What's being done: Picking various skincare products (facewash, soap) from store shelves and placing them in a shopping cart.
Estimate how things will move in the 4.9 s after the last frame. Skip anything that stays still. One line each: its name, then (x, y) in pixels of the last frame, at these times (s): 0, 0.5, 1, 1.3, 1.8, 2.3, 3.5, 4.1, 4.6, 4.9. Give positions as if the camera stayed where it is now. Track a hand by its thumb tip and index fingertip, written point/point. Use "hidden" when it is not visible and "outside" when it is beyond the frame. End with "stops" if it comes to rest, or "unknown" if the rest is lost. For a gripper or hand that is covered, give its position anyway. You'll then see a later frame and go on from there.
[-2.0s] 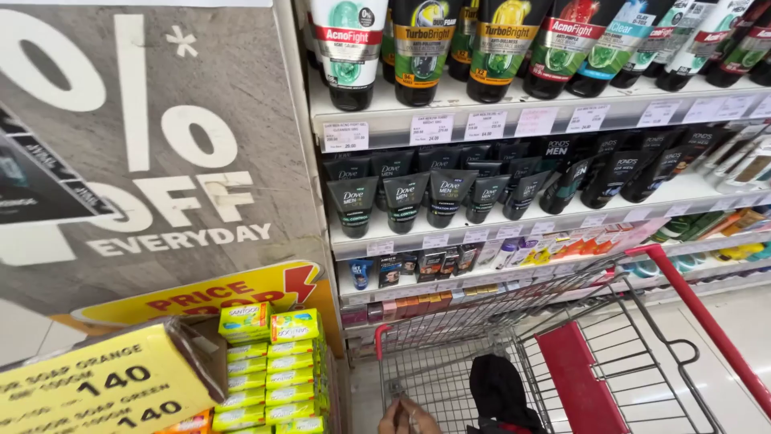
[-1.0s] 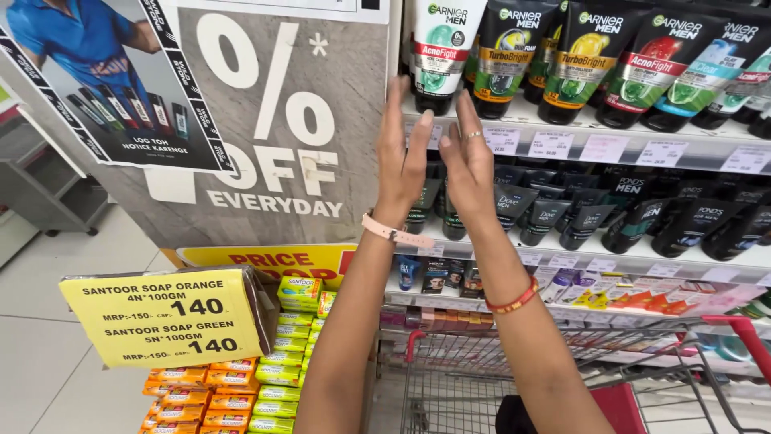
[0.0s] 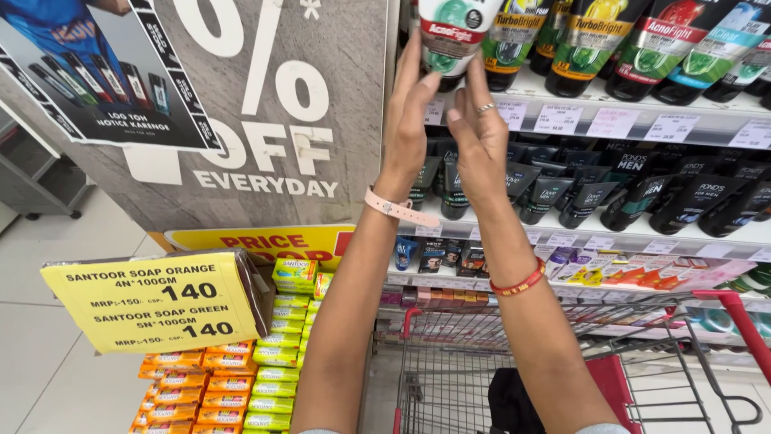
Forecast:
white Garnier Men AcnoFight facewash tube: (453, 31) (466, 223) (451, 344) (440, 362) (441, 362) (438, 358) (431, 350) stops
white Garnier Men AcnoFight facewash tube: hidden hidden hidden hidden hidden hidden (455, 57) (474, 19) stops
left hand: (426, 82)/(417, 34) (434, 271)/(439, 230) (444, 363)/(440, 344) (439, 374)/(441, 367) (440, 372)/(432, 366) (444, 369)/(428, 363) (478, 135)/(452, 94) (476, 53)/(445, 30) (475, 55)/(458, 41) (472, 64)/(447, 33)
right hand: (449, 114)/(475, 58) (464, 260)/(481, 231) (451, 366)/(457, 351) (443, 387)/(446, 376) (443, 383)/(445, 374) (442, 379)/(443, 376) (478, 136)/(475, 98) (475, 58)/(469, 34) (466, 67)/(465, 43) (470, 74)/(476, 43)

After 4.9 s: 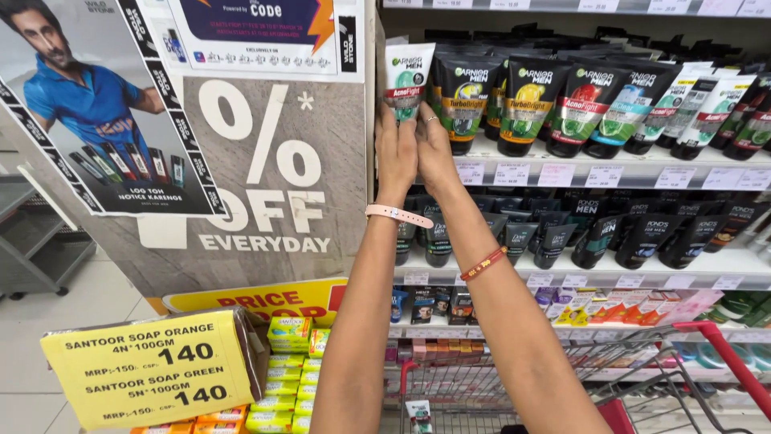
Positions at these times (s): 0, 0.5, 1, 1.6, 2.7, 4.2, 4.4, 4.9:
white Garnier Men AcnoFight facewash tube: (406, 84) (389, 107) (423, 267) (445, 428) (424, 427) (415, 432) stops
white Garnier Men AcnoFight facewash tube: hidden hidden hidden hidden hidden (368, 125) (368, 125) (363, 99)
left hand: (407, 121)/(383, 98) (388, 165)/(367, 132) (407, 320)/(389, 278) outside/(433, 426) (427, 433)/(415, 425) (394, 157)/(372, 128) (379, 114)/(362, 96) (370, 103)/(376, 102)
right hand: (409, 130)/(411, 104) (399, 172)/(407, 127) (423, 313)/(434, 277) outside outside (402, 159)/(398, 132) (385, 120)/(386, 98) (376, 107)/(386, 101)

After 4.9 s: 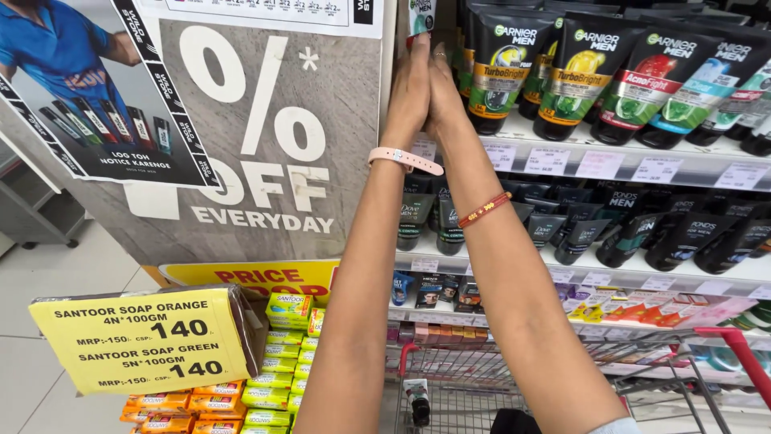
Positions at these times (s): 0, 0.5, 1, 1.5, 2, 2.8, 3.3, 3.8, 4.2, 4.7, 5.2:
white Garnier Men AcnoFight facewash tube: (420, 19) (423, 34) (431, 65) (441, 107) (436, 266) (442, 387) (437, 374) stops
left hand: (419, 39)/(424, 39) (432, 50)/(426, 48) (454, 87)/(429, 33) (459, 117)/(431, 65) (440, 292)/(435, 258) (445, 401)/(440, 395) (439, 383)/(429, 380) (433, 383)/(426, 381) (430, 379)/(425, 384) (434, 374)/(418, 394) (437, 381)/(421, 399)
right hand: (424, 46)/(435, 41) (434, 47)/(420, 43) (441, 38)/(418, 38) (454, 80)/(443, 75) (445, 293)/(445, 257) (444, 407)/(450, 391) (441, 382)/(442, 379) (442, 381)/(451, 376) (439, 396)/(439, 388) (434, 396)/(443, 379) (440, 396)/(453, 380)

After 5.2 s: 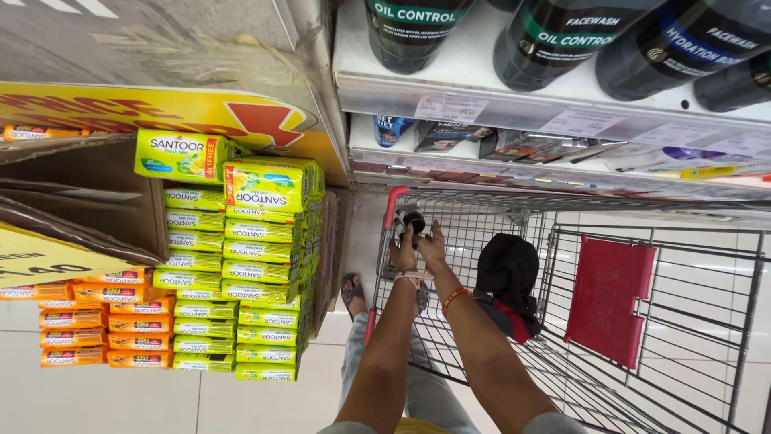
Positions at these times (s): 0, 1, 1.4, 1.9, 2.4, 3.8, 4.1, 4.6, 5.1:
black Garnier Men TurboBright facewash tube: hidden hidden hidden hidden hidden (556, 199) (512, 230) (468, 236) (444, 232)
left hand: (411, 227)/(393, 237) (644, 203)/outside unknown
right hand: (414, 238)/(432, 219) (663, 159)/outside unknown

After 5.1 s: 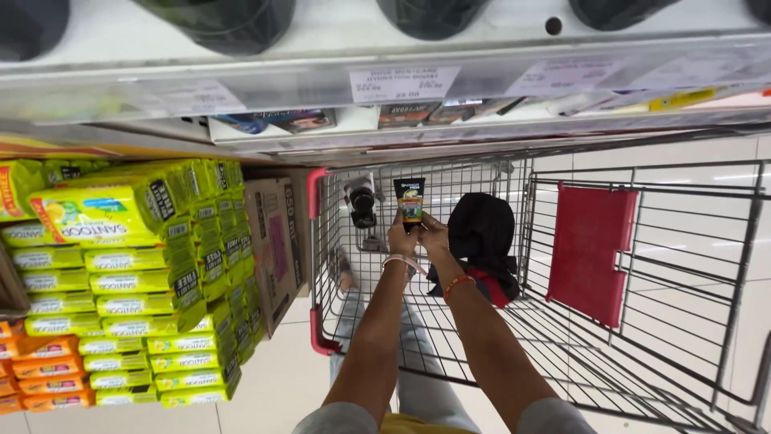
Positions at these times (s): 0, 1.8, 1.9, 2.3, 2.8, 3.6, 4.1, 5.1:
black Garnier Men TurboBright facewash tube: (410, 203) (404, 175) stops
black Garnier Men TurboBright facewash tube: hidden hidden hidden hidden hidden (426, 208) (414, 182) (409, 172)

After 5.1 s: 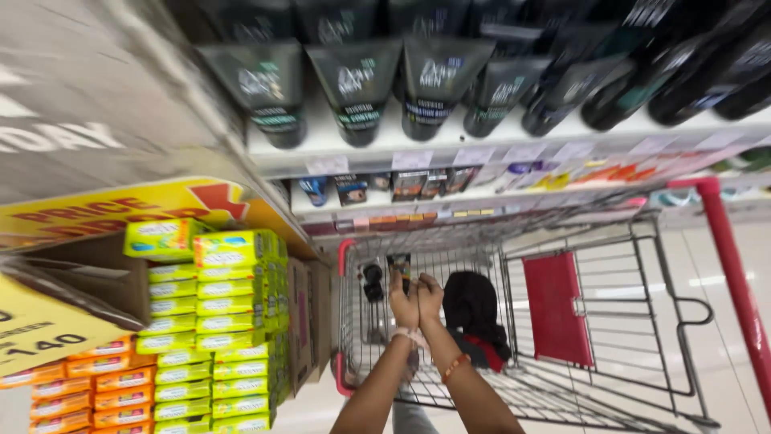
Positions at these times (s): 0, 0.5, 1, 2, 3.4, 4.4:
left hand: (413, 277)/(395, 263) (464, 5)/outside outside outside (448, 281)/(437, 275) (455, 274)/(446, 272)
right hand: (421, 280)/(421, 272) outside outside unknown

